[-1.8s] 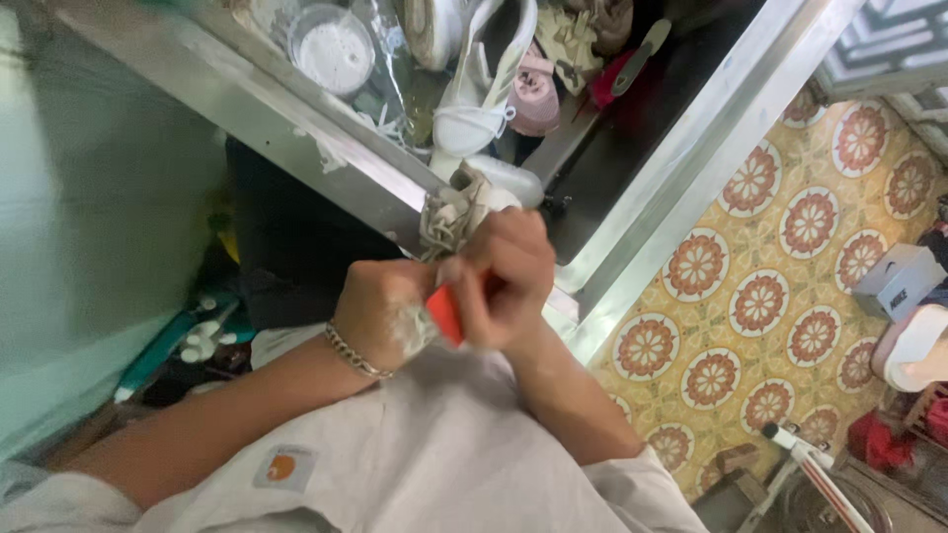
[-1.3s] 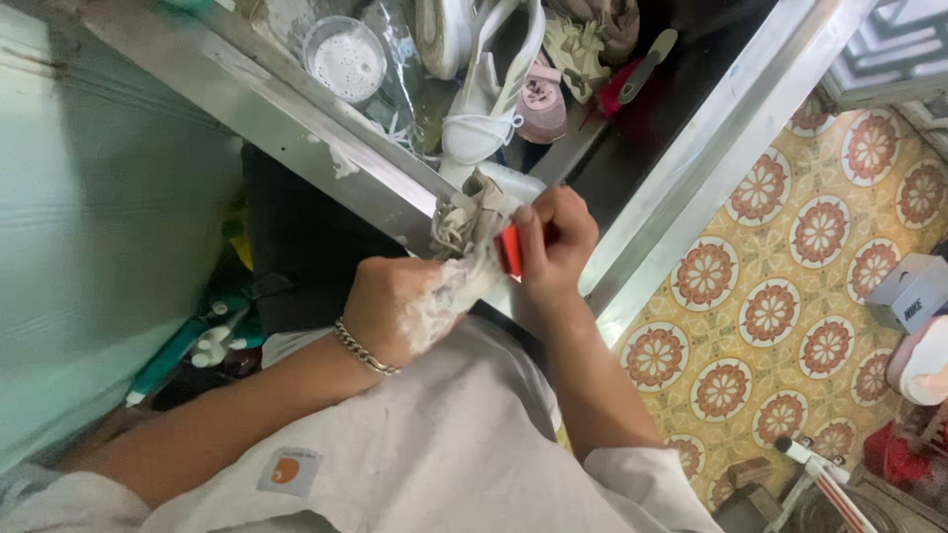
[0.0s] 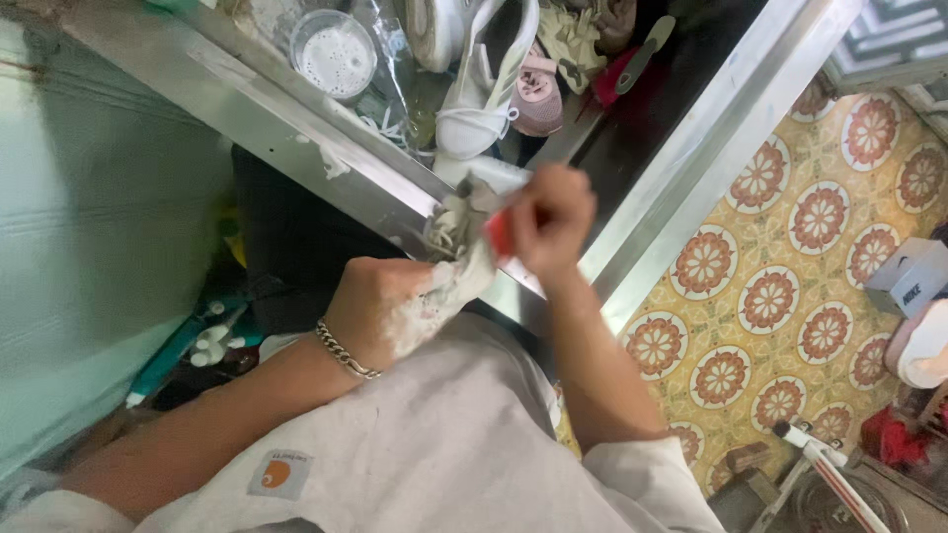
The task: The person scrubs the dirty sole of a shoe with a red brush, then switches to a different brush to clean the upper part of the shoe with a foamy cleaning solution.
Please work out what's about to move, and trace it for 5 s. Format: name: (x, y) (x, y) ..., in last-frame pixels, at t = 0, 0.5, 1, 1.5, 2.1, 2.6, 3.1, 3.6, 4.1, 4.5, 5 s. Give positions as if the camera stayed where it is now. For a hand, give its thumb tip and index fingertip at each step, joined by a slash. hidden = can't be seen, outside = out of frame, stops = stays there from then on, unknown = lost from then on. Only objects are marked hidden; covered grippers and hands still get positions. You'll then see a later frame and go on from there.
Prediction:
small beige sneaker: (462, 240) (469, 230) (468, 243) (475, 233) (495, 252) (502, 256) (503, 240) (494, 224) (500, 233) (496, 236) (489, 228)
red scrub brush: (499, 234) (526, 205) (516, 228) (543, 222) (561, 240) (555, 244) (561, 252) (516, 285) (526, 290) (562, 253) (536, 282)
left hand: (462, 298)/(431, 310) (449, 291)/(422, 291) (447, 303)/(438, 294) (451, 240)/(438, 228) (505, 222)/(510, 208) (523, 223)/(534, 201) (508, 274)/(549, 175) (520, 270)/(553, 181) (504, 261)/(536, 186) (484, 268)/(526, 189) (498, 265)/(546, 172)
right hand: (515, 191)/(516, 219) (537, 164)/(538, 191) (521, 186)/(532, 215) (558, 186)/(555, 215) (585, 206)/(575, 237) (595, 211)/(581, 240) (600, 215)/(583, 242) (539, 237)/(537, 263) (564, 236)/(557, 269) (606, 214)/(587, 241) (577, 230)/(563, 267)

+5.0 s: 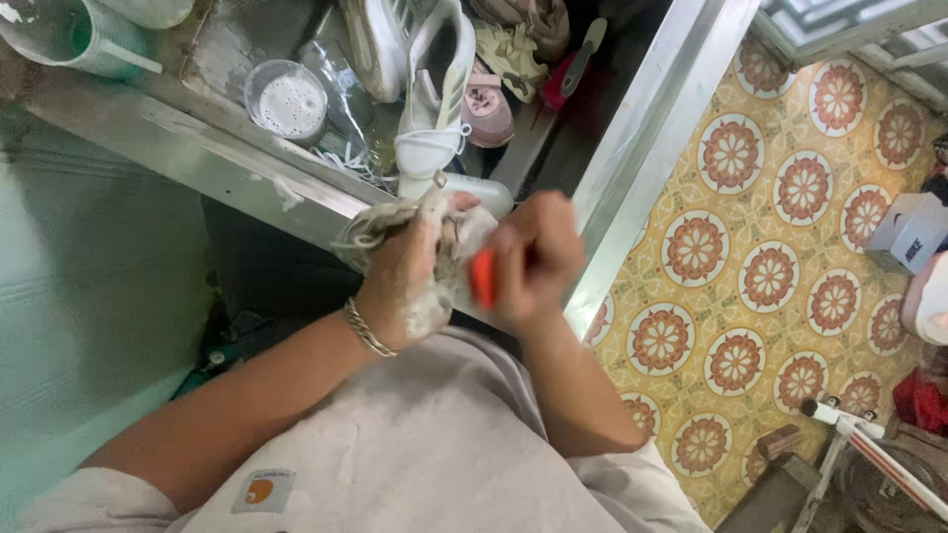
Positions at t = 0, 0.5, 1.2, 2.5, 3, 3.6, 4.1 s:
small beige sneaker: (437, 234) (415, 229) (412, 239) (358, 236) (337, 242) (346, 240) (351, 236)
red scrub brush: (481, 277) (509, 250) (498, 230) (452, 257) (489, 175) stops
gray-handled brush with white head: (582, 58) (582, 58) (582, 58) (582, 58) (582, 58) (593, 56) (350, 111)
left hand: (453, 268)/(481, 174) (483, 265)/(480, 232) (471, 290)/(478, 254) (345, 261)/(321, 234) (315, 263)/(304, 252) (377, 255)/(338, 245) (362, 242)/(348, 245)
right hand: (505, 221)/(503, 258) (529, 210)/(522, 239) (515, 195)/(524, 222) (401, 270)/(435, 232) (491, 116)/(517, 119) (583, 66)/(585, 73) (384, 135)/(379, 109)

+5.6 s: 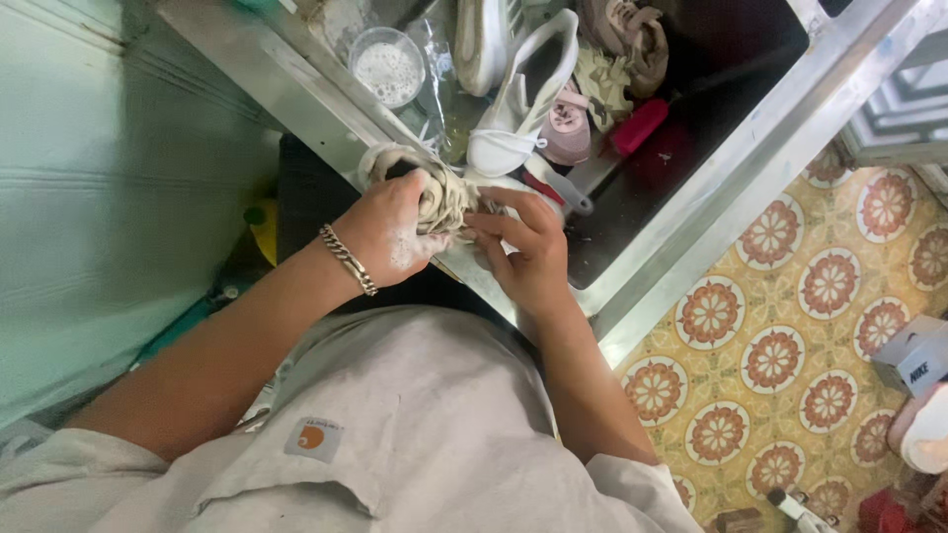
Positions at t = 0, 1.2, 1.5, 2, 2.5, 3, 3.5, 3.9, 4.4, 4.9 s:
small beige sneaker: (430, 195) (432, 220) (432, 210) (433, 212) (432, 214) (432, 215) (423, 199) (425, 202) (445, 215) (426, 189)
left hand: (446, 232)/(422, 206) (420, 197)/(417, 174) (447, 218)/(442, 220) (443, 208)/(438, 200) (436, 201)/(441, 207) (434, 197)/(432, 185) (389, 164)/(372, 161) (394, 177)/(380, 180) (435, 220)/(457, 188) (455, 228)/(448, 227)
right hand: (474, 229)/(464, 219) (480, 201)/(474, 200) (459, 205)/(468, 194) (450, 228)/(458, 183) (442, 206)/(445, 201) (433, 218)/(442, 203) (472, 223)/(477, 225) (491, 230)/(497, 234) (491, 233)/(499, 198) (478, 238)/(484, 217)

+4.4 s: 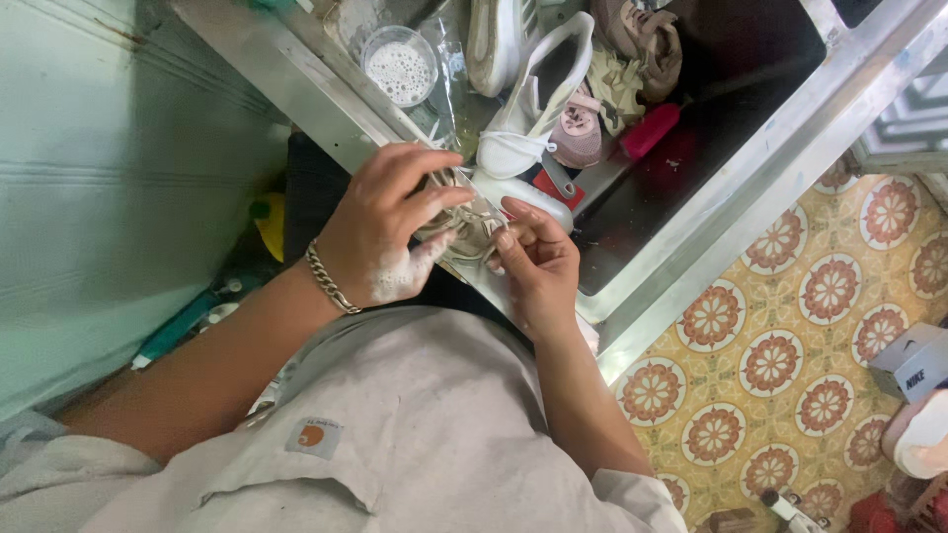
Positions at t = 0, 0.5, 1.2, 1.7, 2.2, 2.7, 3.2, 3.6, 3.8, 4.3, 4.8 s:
small beige sneaker: (456, 219) (438, 192) (452, 214) (449, 204) (453, 200) (392, 163) (407, 160) (484, 205) (488, 209) stops
gray-handled brush with white head: (558, 175) (558, 175) (558, 175) (547, 163) (583, 183) (427, 86) (489, 92) (543, 230) (551, 231) (573, 229) (571, 231)
left hand: (447, 224)/(471, 194) (467, 233)/(460, 231) (451, 207)/(439, 165) (450, 207)/(417, 188) (472, 235)/(440, 175) (416, 182)/(360, 144) (420, 175)/(380, 144) (507, 220)/(460, 179) (505, 222)/(476, 187) (507, 223)/(465, 175) (507, 233)/(464, 176)
right hand: (501, 237)/(510, 202) (488, 242)/(495, 221) (521, 193)/(527, 168) (535, 183)/(559, 165) (575, 210)/(588, 208) (427, 102)/(439, 82) (508, 122)/(504, 90) (532, 242)/(546, 228) (532, 232)/(545, 225) (561, 236)/(572, 234) (558, 243)/(568, 233)

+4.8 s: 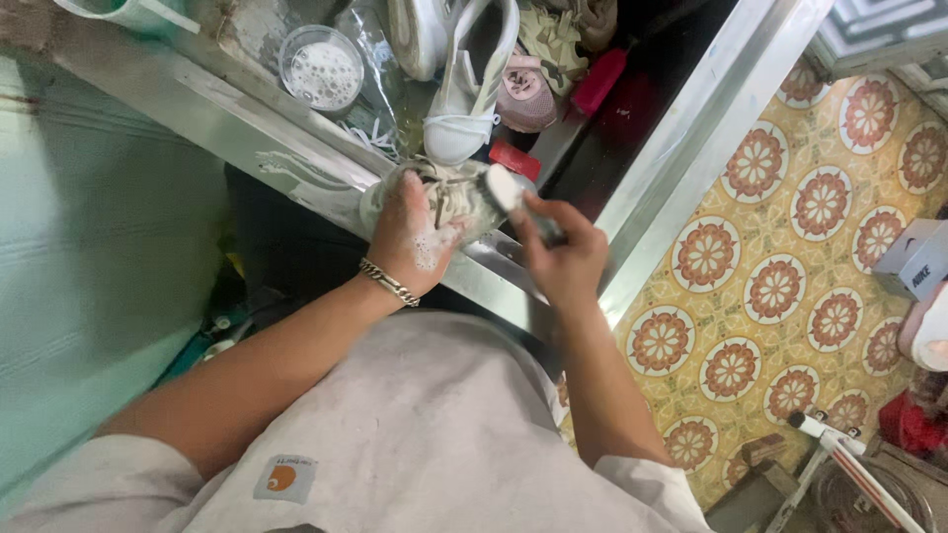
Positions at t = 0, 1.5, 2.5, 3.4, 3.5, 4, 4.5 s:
gray-handled brush with white head: (524, 207) (492, 249) (500, 223) (510, 224) (527, 207) (528, 219) (530, 208)
left hand: (467, 222)/(411, 172) (448, 235)/(417, 181) (458, 230)/(417, 172) (464, 228)/(422, 174) stops
right hand: (517, 221)/(525, 209) (481, 254)/(488, 239) (492, 233)/(493, 222) (497, 230)/(501, 219) (514, 217)/(524, 203) (517, 225)/(523, 213) (515, 214)/(522, 200)

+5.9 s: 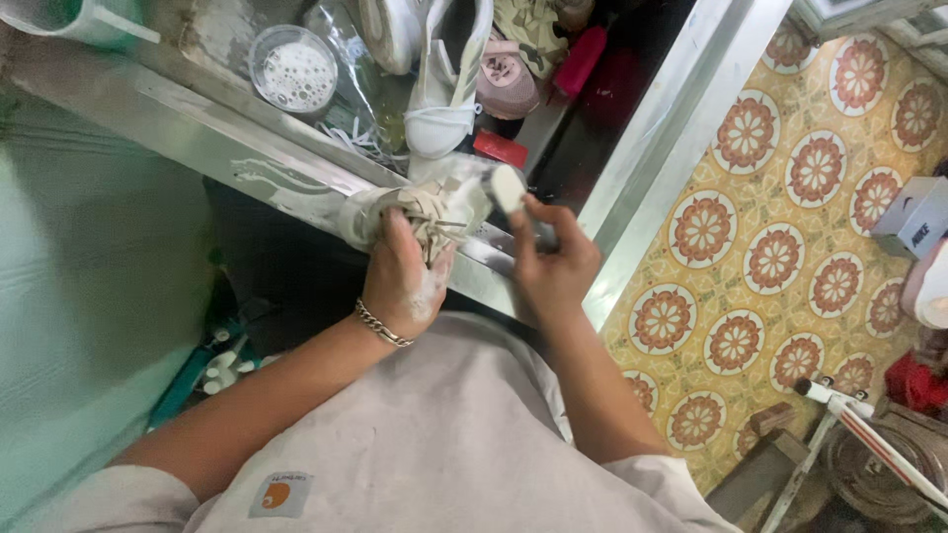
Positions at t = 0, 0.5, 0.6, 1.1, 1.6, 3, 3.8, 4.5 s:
small beige sneaker: (419, 216) (431, 216) (427, 215) (432, 219) (436, 225) (463, 231) (463, 225) (456, 217)
gray-handled brush with white head: (524, 212) (544, 218) (516, 249) (546, 221) (544, 221) (491, 274) (493, 254) (537, 234)
left hand: (455, 243)/(400, 195) (451, 263)/(425, 225) (446, 267)/(424, 233) (449, 273)/(429, 248) (443, 280)/(432, 279) (507, 309)/(487, 291) (512, 297)/(491, 259) (495, 321)/(483, 256)
right hand: (513, 216)/(524, 213) (537, 225)/(545, 221) (502, 240)/(513, 244) (539, 224)/(546, 220) (537, 227)/(547, 217) (489, 278)/(491, 271) (488, 255)/(497, 255) (530, 234)/(541, 230)

